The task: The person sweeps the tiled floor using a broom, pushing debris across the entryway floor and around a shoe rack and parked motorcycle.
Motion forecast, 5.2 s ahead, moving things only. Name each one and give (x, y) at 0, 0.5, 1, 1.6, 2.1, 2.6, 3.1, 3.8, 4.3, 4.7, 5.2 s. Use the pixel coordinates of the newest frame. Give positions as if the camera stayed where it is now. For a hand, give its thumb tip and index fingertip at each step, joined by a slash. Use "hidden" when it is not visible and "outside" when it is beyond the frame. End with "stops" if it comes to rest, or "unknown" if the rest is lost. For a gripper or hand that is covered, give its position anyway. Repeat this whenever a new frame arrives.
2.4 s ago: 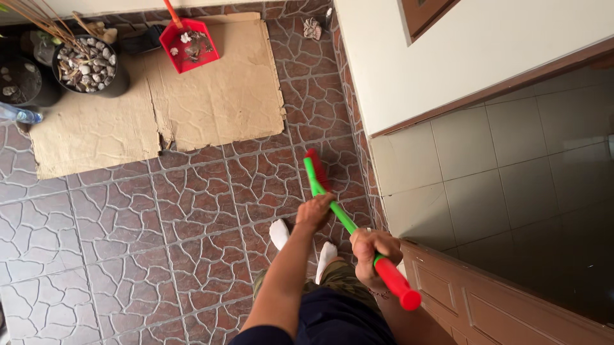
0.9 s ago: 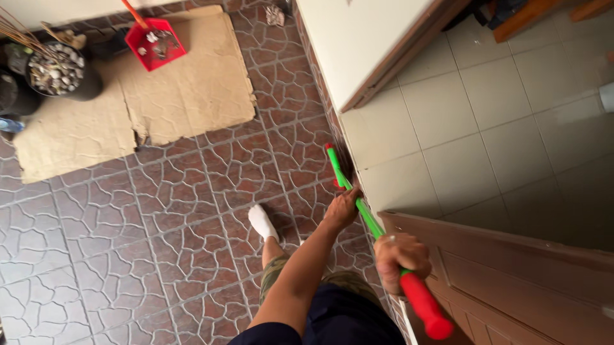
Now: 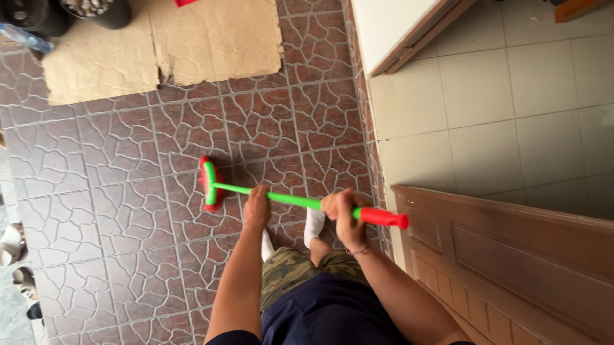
green and red broom: (283, 198) (292, 232) (268, 240) (190, 257) (292, 273) (375, 293) (346, 293) (249, 335) outside outside outside
left hand: (267, 196)/(267, 190) (290, 214)/(290, 205) (278, 222)/(279, 213) (192, 242)/(191, 236) (294, 241)/(293, 233) (373, 262)/(380, 254) (335, 271)/(336, 264) (241, 299)/(241, 293) (308, 320)/(309, 312) (283, 320)/(284, 309) (211, 321)/(211, 313)
right hand: (347, 189)/(342, 204) (319, 289)/(335, 298) (261, 271)/(267, 292) (219, 285)/(228, 297) outside outside (387, 320)/(385, 332) outside outside outside outside

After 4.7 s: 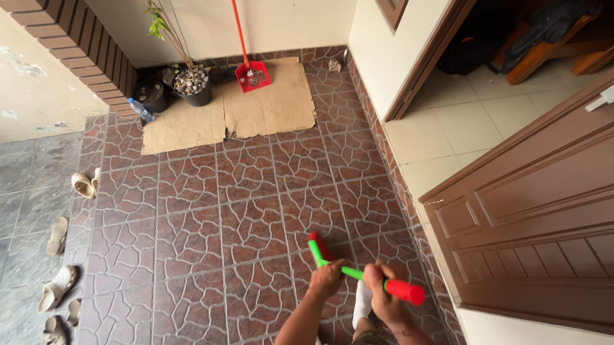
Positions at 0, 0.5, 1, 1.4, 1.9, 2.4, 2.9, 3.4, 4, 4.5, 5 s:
green and red broom: (349, 271) (290, 280) (343, 247) (368, 220) (339, 209) (282, 207) (300, 172) (265, 179) (215, 200) (206, 175) (256, 135)
left hand: (346, 274)/(345, 264) (276, 285)/(276, 278) (336, 248)/(334, 240) (371, 223)/(371, 215) (332, 219)/(330, 212) (270, 224)/(267, 217) (307, 186)/(306, 179) (278, 193)/(276, 187) (212, 213)/(214, 210) (212, 197)/(212, 188) (273, 154)/(274, 148)
right hand: (369, 266)/(372, 286) (346, 259)/(347, 279) (393, 255)/(401, 273) (370, 216)/(371, 229) (379, 181)/(380, 198) (333, 174)/(332, 193) (296, 157)/(300, 170) (256, 158)/(257, 169) (253, 173)/(248, 184) (219, 138)/(226, 157) (235, 110)/(247, 126)

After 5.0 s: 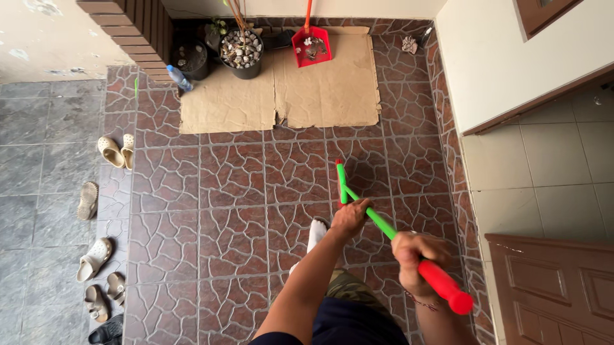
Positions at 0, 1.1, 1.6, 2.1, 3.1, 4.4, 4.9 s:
green and red broom: (376, 218) (311, 169) (332, 153) (243, 149) (225, 146) (187, 166) (292, 151)
left hand: (369, 214)/(371, 206) (291, 180)/(292, 173) (333, 168)/(333, 159) (245, 164)/(247, 159) (253, 167)/(251, 159) (184, 181)/(181, 174) (284, 167)/(285, 161)
right hand: (405, 248)/(409, 261) (364, 153)/(363, 169) (338, 124)/(345, 142) (264, 119)/(268, 136) (173, 117)/(189, 130) (232, 135)/(229, 154) (315, 119)/(320, 140)

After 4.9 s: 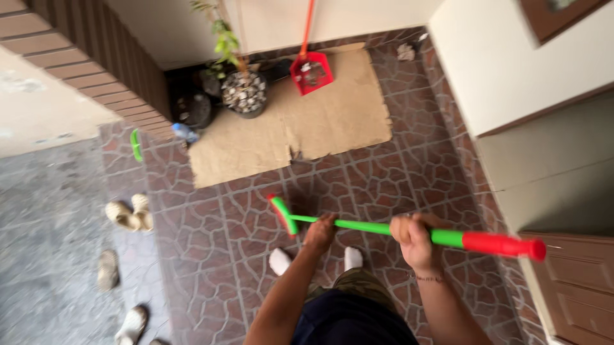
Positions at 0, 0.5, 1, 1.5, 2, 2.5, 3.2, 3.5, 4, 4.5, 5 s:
green and red broom: (360, 226) (430, 231) (392, 240) (410, 261) (460, 313) (415, 315) (471, 331) (547, 341) (534, 327) outside outside
left hand: (337, 227)/(336, 221) (418, 227)/(417, 218) (359, 239)/(356, 234) (369, 254)/(368, 246) (433, 284)/(434, 277) (379, 305)/(380, 294) (416, 307)/(417, 298) (494, 306)/(493, 295) (487, 307)/(487, 298) outside/(399, 344) (470, 344)/(471, 333)
right hand: (414, 222)/(416, 237) (469, 248)/(469, 259) (462, 234)/(456, 251) (497, 277)/(490, 290) outside (474, 322)/(470, 341) outside outside outside outside outside

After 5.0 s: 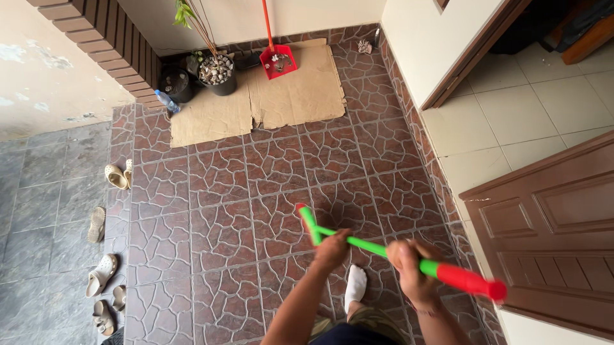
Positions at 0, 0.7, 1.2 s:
green and red broom: (365, 245) (324, 266) (260, 297)
left hand: (348, 241)/(351, 233) (311, 269)/(312, 262) (245, 296)/(245, 290)
right hand: (404, 246)/(405, 266) (356, 252)/(354, 270) (290, 291)/(295, 306)

